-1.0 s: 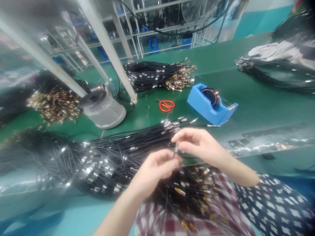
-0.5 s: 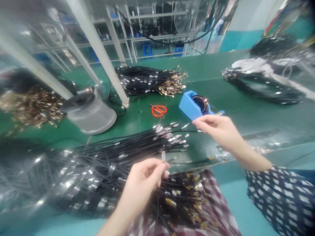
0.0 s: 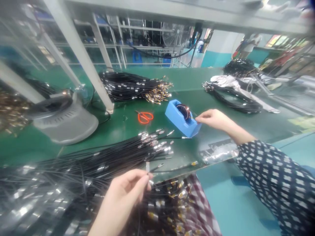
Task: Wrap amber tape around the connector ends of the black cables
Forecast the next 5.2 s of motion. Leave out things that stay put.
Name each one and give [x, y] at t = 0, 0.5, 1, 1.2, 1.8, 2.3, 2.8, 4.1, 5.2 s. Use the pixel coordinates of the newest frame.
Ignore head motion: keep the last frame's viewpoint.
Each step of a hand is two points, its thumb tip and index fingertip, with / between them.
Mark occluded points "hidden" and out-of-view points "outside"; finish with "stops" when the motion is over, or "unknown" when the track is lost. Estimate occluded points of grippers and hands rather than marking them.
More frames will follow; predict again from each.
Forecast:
black cable with metal connector: [148, 169] [147, 170] [148, 169] [148, 169] [147, 179] [139, 176] [145, 173] [149, 172] [145, 171]
piece of amber tape: hidden [199, 122] [199, 123] [200, 123] [156, 176] [157, 170] [158, 168] [150, 175] [146, 173]
left hand: [150, 176]/[151, 185] [150, 176]/[151, 186] [151, 175]/[152, 184] [151, 175]/[152, 183] [154, 183]/[151, 179] [151, 180]/[147, 187] [148, 176]/[148, 169] [151, 177]/[149, 177] [148, 177]/[144, 181]
right hand: [196, 121]/[197, 123] [200, 122]/[201, 124] [200, 126]/[207, 128] [201, 125]/[204, 127] [158, 174]/[158, 183] [158, 168]/[153, 172] [157, 169]/[160, 176] [152, 174]/[156, 181] [149, 170]/[152, 176]

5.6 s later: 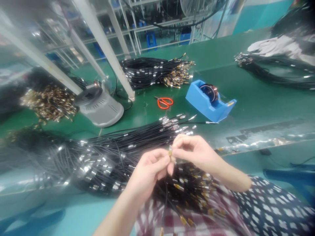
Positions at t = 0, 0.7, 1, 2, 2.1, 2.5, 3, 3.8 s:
black cable with metal connector: [170, 152] [168, 148] [167, 150] [165, 148] [164, 148] [164, 150] [155, 179] [181, 160]
piece of amber tape: [170, 154] [168, 151] [168, 152] [165, 150] [164, 150] [163, 151] [171, 154] [183, 158]
left hand: [173, 155]/[174, 163] [171, 152]/[168, 159] [170, 154]/[169, 160] [166, 151]/[166, 156] [166, 151]/[166, 156] [165, 153]/[165, 160] [158, 179]/[156, 184] [181, 165]/[181, 165]
right hand: [171, 152]/[175, 156] [172, 151]/[175, 157] [171, 150]/[174, 156] [167, 147]/[171, 152] [166, 147]/[170, 152] [165, 151]/[168, 154] [156, 176]/[155, 173] [182, 150]/[188, 158]

